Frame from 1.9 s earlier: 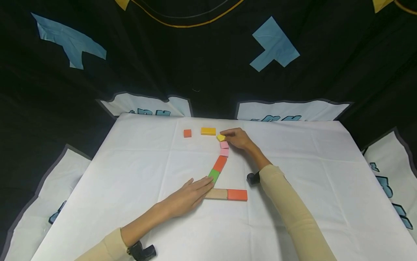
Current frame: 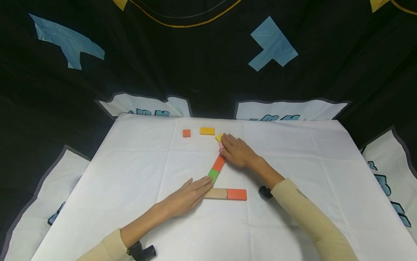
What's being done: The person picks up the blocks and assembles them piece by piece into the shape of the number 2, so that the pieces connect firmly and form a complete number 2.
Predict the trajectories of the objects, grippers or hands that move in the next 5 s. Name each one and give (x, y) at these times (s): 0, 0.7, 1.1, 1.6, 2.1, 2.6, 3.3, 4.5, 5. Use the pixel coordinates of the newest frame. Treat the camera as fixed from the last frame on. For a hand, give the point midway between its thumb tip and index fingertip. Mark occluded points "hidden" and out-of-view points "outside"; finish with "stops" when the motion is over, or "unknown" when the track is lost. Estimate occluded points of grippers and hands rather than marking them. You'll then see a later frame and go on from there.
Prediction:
left hand: (205, 188) (205, 188) (202, 178) (200, 138) (202, 128) (204, 129) (206, 133) (186, 129) (182, 132)

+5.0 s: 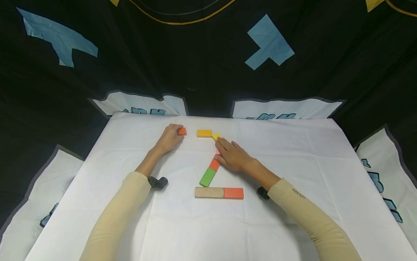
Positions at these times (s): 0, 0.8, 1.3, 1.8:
small red-orange square block: (182, 131) (189, 133) (192, 134) (193, 134)
left hand: (178, 131) (184, 132) (188, 133) (189, 132)

